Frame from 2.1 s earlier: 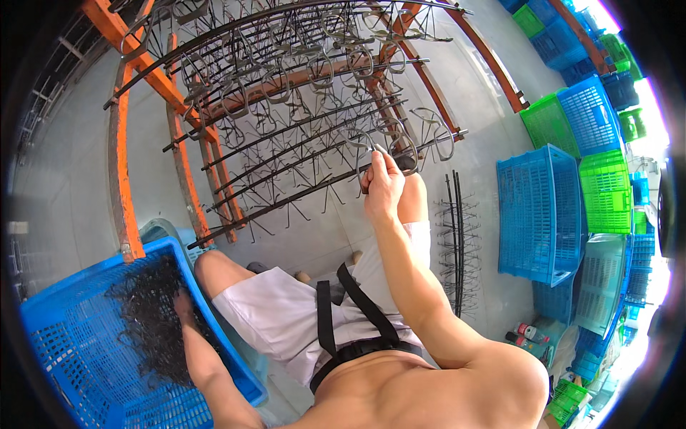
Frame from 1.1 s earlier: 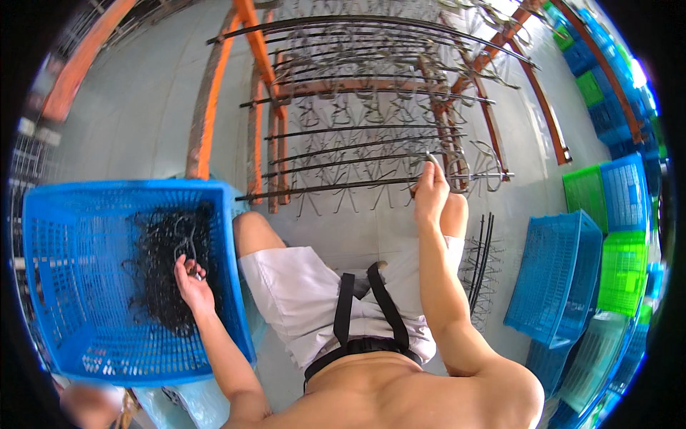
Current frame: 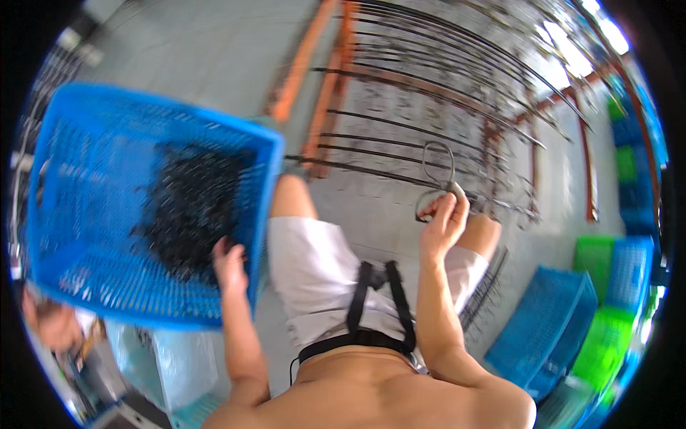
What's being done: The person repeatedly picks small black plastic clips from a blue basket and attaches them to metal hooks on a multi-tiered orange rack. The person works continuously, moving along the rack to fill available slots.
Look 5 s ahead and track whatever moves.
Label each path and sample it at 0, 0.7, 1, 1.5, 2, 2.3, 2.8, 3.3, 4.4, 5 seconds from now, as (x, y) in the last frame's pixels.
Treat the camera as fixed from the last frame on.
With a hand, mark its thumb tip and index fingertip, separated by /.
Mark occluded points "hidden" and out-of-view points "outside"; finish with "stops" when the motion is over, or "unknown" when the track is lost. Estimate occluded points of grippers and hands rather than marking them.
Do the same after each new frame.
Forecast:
dark eyeglass frame: hidden hidden hidden hidden (210, 181) (232, 176) (327, 197) (370, 222) (397, 171) (395, 167)
dark eyeglass frame: hidden hidden hidden hidden (218, 210) (242, 209) (312, 222) (277, 216) (288, 157) (291, 155)
left hand: (239, 246)/(226, 235) (228, 235)/(224, 220) (231, 229)/(236, 224) (225, 217)/(230, 214) (221, 213)/(225, 196) (249, 226)/(252, 205) (316, 249)/(308, 248) (301, 233)/(306, 230) (324, 154)/(323, 157) (328, 152)/(328, 160)
right hand: (449, 196)/(450, 184) (457, 179)/(451, 173) (453, 177)/(447, 170) (434, 171)/(438, 164) (443, 171)/(446, 162) (370, 196)/(392, 164) (347, 171)/(350, 153) (374, 188)/(374, 159) (414, 164)/(409, 159) (410, 161)/(401, 161)

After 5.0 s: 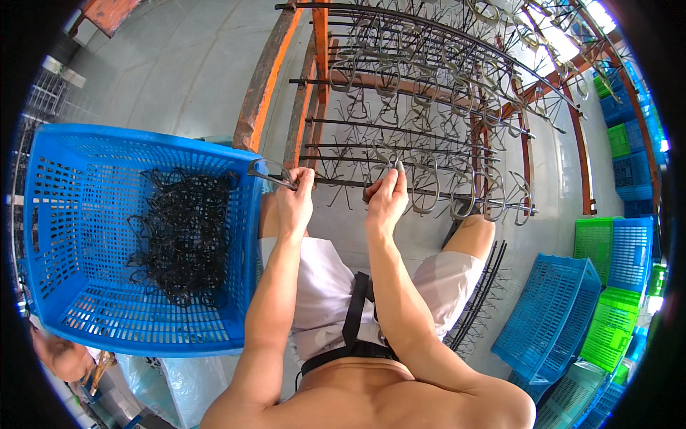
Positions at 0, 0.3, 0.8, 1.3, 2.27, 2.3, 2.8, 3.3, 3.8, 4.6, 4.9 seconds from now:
dark eyeglass frame: (273, 176) (277, 175) (278, 174) (271, 198) (333, 227) (339, 233) (415, 237) (393, 185) (333, 171) stops
left hand: (309, 170)/(311, 176) (312, 172)/(313, 177) (312, 172)/(314, 177) (300, 202)/(294, 204) (345, 234)/(346, 230) (348, 240)/(349, 236) (358, 184)/(361, 191) (354, 175)/(363, 181) (310, 168)/(315, 166) stops
right hand: (394, 170)/(386, 170) (374, 171)/(381, 162) (382, 170)/(387, 161) (388, 176)/(391, 165) (379, 192)/(402, 173) (380, 198)/(404, 179) (436, 237)/(428, 235) (409, 193)/(407, 180) (349, 171)/(354, 164) (345, 171)/(347, 164) (336, 173)/(345, 160)

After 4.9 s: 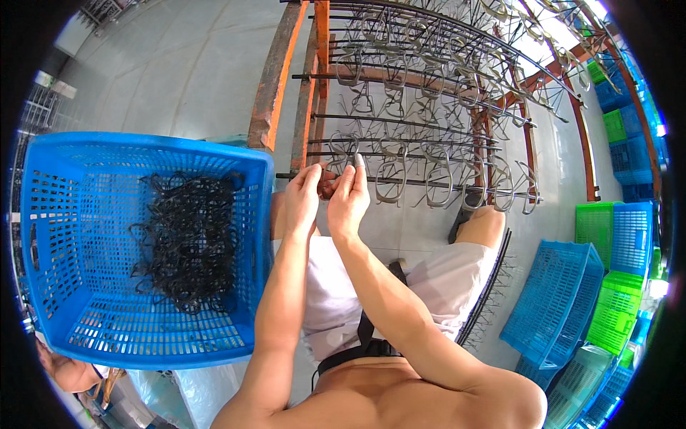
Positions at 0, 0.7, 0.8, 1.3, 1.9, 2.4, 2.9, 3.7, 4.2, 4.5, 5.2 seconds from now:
dark eyeglass frame: hidden hidden hidden hidden hidden (240, 277) (432, 266) (528, 191) (525, 186) (524, 184) (530, 193)
dark eyeglass frame: hidden hidden hidden hidden hidden (199, 264) (365, 217) (418, 187) (423, 196) (419, 208) (487, 221)
dark eyeglass frame: hidden hidden hidden hidden hidden (192, 265) (359, 209) (417, 175) (421, 185) (416, 196) (441, 211)
left hand: (317, 167)/(326, 167) (326, 166)/(330, 173) (327, 165)/(331, 179) (225, 216)/(208, 218) (218, 268)/(215, 267) (226, 269)/(222, 253) (387, 223)/(396, 213) (429, 199)/(425, 191) (435, 217)/(433, 207) (432, 232)/(428, 220) (463, 241)/(468, 224)
right hand: (347, 168)/(354, 155) (344, 167)/(352, 156) (347, 168)/(353, 154) (350, 215)/(361, 202) (346, 265)/(350, 257) (265, 280)/(253, 237) (453, 262)/(443, 249) (537, 201)/(535, 193) (533, 192)/(529, 186) (530, 189)/(529, 184) (477, 253)/(490, 228)

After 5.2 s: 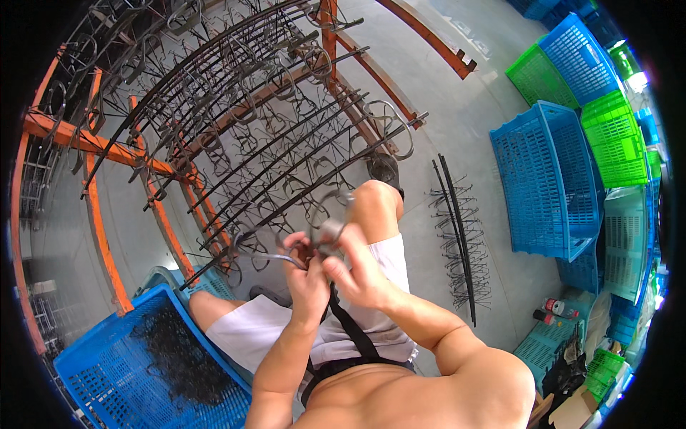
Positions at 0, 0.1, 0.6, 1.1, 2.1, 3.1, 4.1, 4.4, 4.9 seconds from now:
dark eyeglass frame: (325, 220) (346, 224) (351, 251) (355, 145) (346, 143) (348, 145) (358, 148) stops
dark eyeglass frame: (268, 251) (283, 235) (301, 244) (230, 222) (229, 226) (233, 222) (310, 165) (309, 162) (298, 182)
left hand: (318, 254)/(310, 237) (327, 255)/(323, 239) (314, 259)/(320, 240) (259, 224)/(249, 215) (256, 225)/(259, 223) (259, 229)/(260, 221) (197, 271)/(186, 272) (199, 269)/(201, 266) (200, 267)/(203, 263)
right hand: (323, 268)/(325, 229) (337, 244)/(361, 201) (351, 258)/(344, 238) (370, 139)/(367, 135) (365, 136)/(360, 134) (361, 136)/(361, 133) (326, 159)/(320, 161) (328, 154)/(320, 158) (305, 170)/(309, 160)

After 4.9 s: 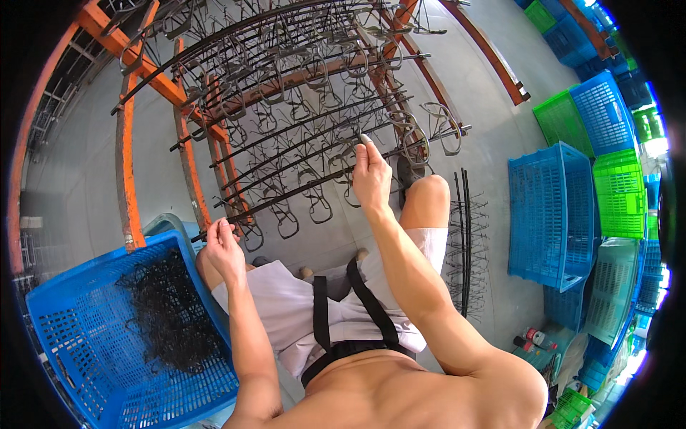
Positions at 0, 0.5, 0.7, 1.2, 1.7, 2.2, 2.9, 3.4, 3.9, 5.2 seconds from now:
dark eyeglass frame: (352, 156) hidden hidden hidden hidden hidden (368, 155) stops
dark eyeglass frame: hidden hidden hidden hidden (183, 314) (182, 293) (325, 164) (322, 164) (319, 163) (313, 169)
dark eyeglass frame: hidden hidden hidden hidden hidden (196, 322) (222, 282) (239, 295) (235, 291) (258, 280)
dark eyeglass frame: hidden hidden hidden hidden hidden (193, 331) (203, 321) (209, 313) (201, 312) (215, 304)
left hand: (222, 222)/(225, 218) (167, 288)/(167, 287) (194, 288)/(183, 293) (202, 284)/(193, 283) (181, 312)/(185, 314) (217, 316)/(217, 314) (246, 309)/(219, 295) (245, 309)/(229, 290) (225, 305)/(220, 298) (236, 295)/(240, 287)
right hand: (361, 145)/(363, 138) (384, 140)/(380, 144) (382, 136)/(378, 137) (352, 199)/(367, 171) (251, 297)/(245, 282) (201, 300)/(197, 291) (342, 169)/(337, 162) (339, 169)/(335, 159) (336, 168)/(334, 156) (322, 171)/(325, 159)

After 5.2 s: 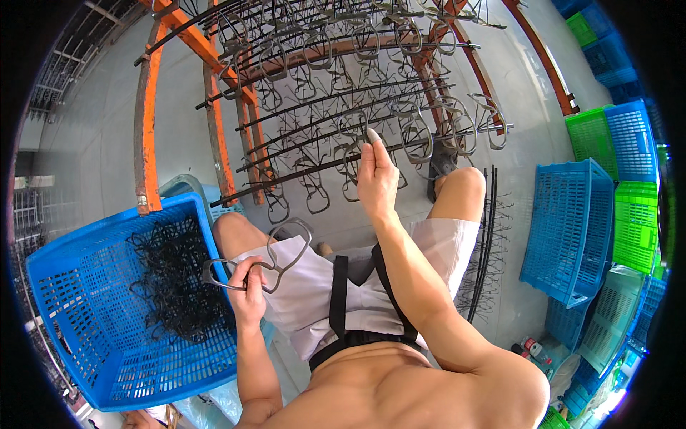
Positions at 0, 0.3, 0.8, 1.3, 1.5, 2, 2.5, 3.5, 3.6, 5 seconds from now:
dark eyeglass frame: (356, 143) (365, 137) (369, 151) stops
dark eyeglass frame: (281, 253) (293, 249) (315, 230) (402, 187) (417, 172) (401, 176) (320, 155) (317, 164) (316, 165) (329, 164)
dark eyeglass frame: (230, 275) (238, 271) (241, 245) (327, 215) (328, 181) (330, 183) (250, 223) (218, 217) (217, 220) (280, 167)
left hand: (255, 267)/(260, 259) (265, 265)/(269, 257) (280, 238)/(283, 233) (362, 205)/(367, 202) (361, 165)/(357, 161) (366, 171)/(360, 160) (277, 202)/(269, 194) (240, 200)/(236, 200) (237, 206)/(232, 206) (255, 185)/(261, 183)
right hand: (366, 147)/(369, 134) (377, 145)/(378, 134) (348, 226)/(350, 184) (415, 202)/(420, 181) (428, 186)/(429, 168) (414, 186)/(416, 168) (334, 159)/(334, 147) (323, 160)/(328, 146) (324, 160)/(328, 147) (289, 175)/(291, 165)

